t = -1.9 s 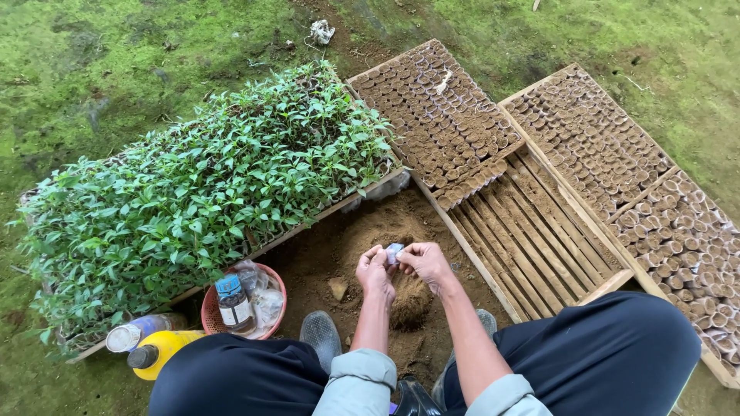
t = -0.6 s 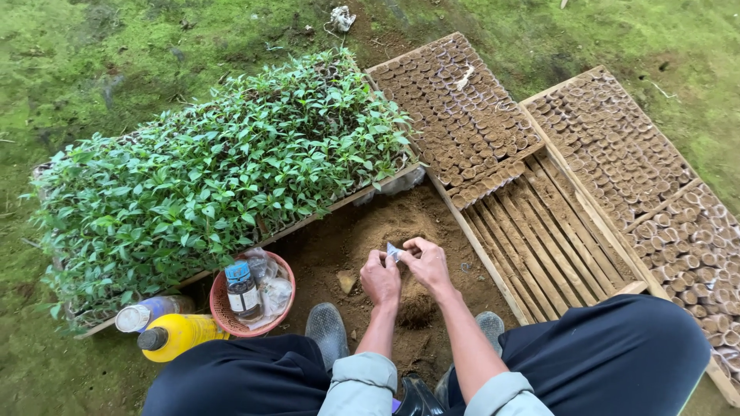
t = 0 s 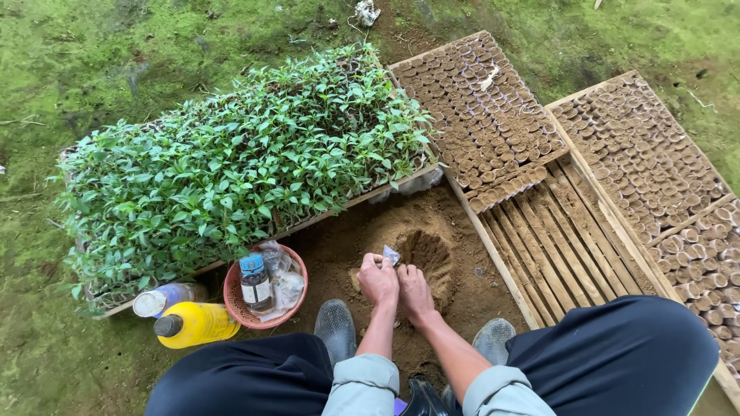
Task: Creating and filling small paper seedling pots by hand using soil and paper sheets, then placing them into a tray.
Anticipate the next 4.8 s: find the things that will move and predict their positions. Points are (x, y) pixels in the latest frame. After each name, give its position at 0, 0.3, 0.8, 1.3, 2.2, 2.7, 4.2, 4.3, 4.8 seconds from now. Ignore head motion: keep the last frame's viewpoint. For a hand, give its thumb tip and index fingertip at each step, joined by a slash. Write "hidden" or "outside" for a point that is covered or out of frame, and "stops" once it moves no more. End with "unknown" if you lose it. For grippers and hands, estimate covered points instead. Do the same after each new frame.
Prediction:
left hand: (386, 262)/(386, 263) (387, 262)/(386, 263) (397, 264)/(400, 266) (400, 265)/(403, 264) (403, 263)/(408, 262) (402, 262)/(408, 260) (392, 247)/(390, 241) (390, 247)/(389, 242) (383, 252)/(387, 246)
right hand: (398, 283)/(402, 266) (399, 272)/(400, 267) (404, 261)/(403, 258) (409, 252)/(408, 251) (409, 258)/(403, 252) (417, 268)/(410, 264) (412, 265)/(402, 257) (412, 260)/(403, 255) (403, 270)/(405, 258)

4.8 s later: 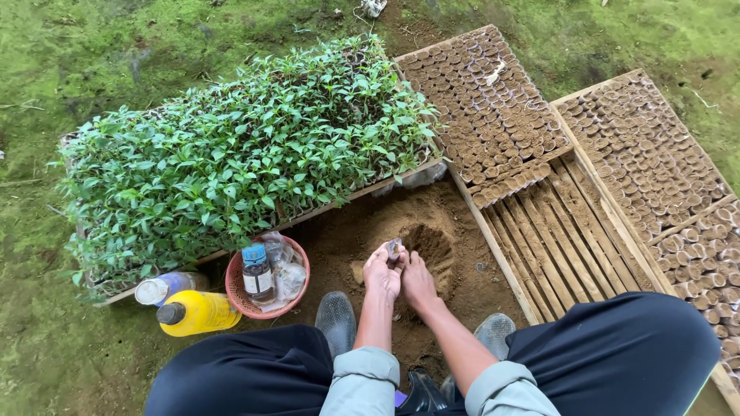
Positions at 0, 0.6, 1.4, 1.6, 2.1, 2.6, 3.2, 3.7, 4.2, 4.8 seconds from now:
right hand: (403, 267)/(405, 255) (418, 253)/(419, 247) (419, 241)/(414, 234) (420, 243)/(414, 236) (419, 243)/(411, 236) (421, 248)/(407, 244) (420, 261)/(414, 254) (411, 288)/(408, 286) (415, 245)/(411, 238) (413, 249)/(405, 242)

